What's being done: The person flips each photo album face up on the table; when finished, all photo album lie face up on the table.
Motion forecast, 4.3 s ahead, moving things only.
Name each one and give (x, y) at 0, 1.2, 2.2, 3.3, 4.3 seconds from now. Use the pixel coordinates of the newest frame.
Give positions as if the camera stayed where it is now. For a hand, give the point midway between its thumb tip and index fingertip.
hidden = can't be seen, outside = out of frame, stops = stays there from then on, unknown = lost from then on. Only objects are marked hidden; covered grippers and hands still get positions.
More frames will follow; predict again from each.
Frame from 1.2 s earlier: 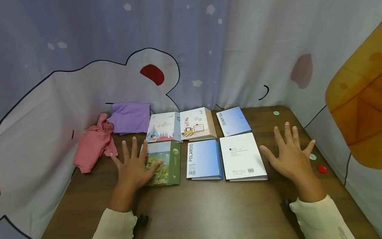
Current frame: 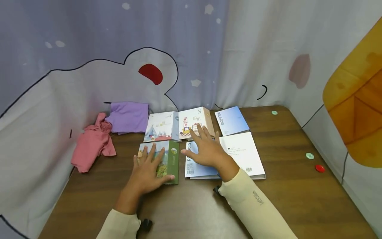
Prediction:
left hand: (168, 160) (170, 168) (169, 168) (169, 167) (163, 161)
right hand: (185, 139) (170, 149) (172, 143) (169, 145) (167, 139)

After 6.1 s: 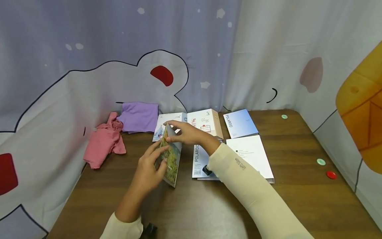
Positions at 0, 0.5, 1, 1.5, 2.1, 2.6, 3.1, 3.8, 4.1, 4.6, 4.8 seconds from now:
green landscape-painting photo album: (171, 155) (173, 159) (166, 161) (167, 163) stops
left hand: (166, 152) (158, 152) (151, 158) (153, 164) (161, 161) (180, 156) (206, 161) (224, 167) (224, 169) (223, 165) (222, 163)
right hand: (163, 132) (167, 138) (171, 150) (172, 151) (172, 151) (187, 142) (210, 140) (218, 144) (217, 146) (216, 143) (216, 142)

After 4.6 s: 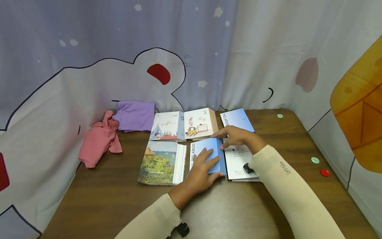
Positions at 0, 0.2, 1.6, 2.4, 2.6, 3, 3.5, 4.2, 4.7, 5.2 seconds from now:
left hand: (220, 164) (219, 162) (211, 157) (203, 156) (201, 158) (197, 160) (192, 165) (192, 167) (195, 164) (214, 160)
right hand: (213, 142) (213, 141) (208, 137) (202, 139) (199, 140) (194, 142) (190, 146) (188, 148) (194, 145) (223, 136)

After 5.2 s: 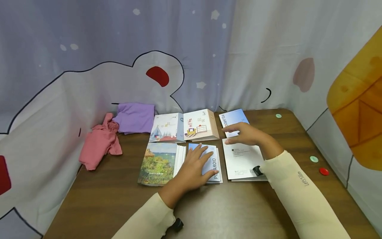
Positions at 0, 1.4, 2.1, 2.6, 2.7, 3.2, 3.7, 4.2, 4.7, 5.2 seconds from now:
white photo album with black text: (245, 157) (245, 157) (244, 157) (246, 156) (247, 155) (255, 152) (259, 152) (257, 152) (249, 153) (248, 157)
left hand: (213, 160) (256, 168) (257, 167) (258, 166) (258, 166) (258, 161) (258, 160) (254, 159) (252, 161) (247, 159)
right hand: (222, 136) (251, 141) (251, 141) (254, 140) (254, 140) (257, 137) (252, 133) (250, 133) (244, 135) (239, 138)

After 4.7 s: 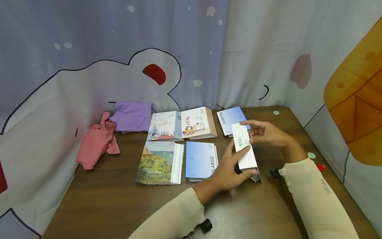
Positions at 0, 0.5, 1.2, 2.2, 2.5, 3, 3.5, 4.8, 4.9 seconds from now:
white photo album with black text: (246, 151) (245, 154) (246, 156) (248, 157) stops
left hand: (250, 158) (245, 156) (238, 158) stops
right hand: (242, 133) (237, 135) (239, 138) (247, 146) (247, 147) (246, 147) stops

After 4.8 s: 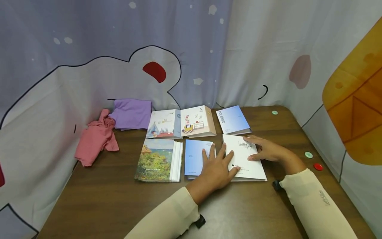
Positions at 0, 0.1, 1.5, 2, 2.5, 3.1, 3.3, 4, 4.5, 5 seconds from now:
left hand: (234, 157) (234, 158) (174, 128) (172, 129) (172, 130) (174, 130) (174, 130) (171, 128) (168, 127) (168, 126)

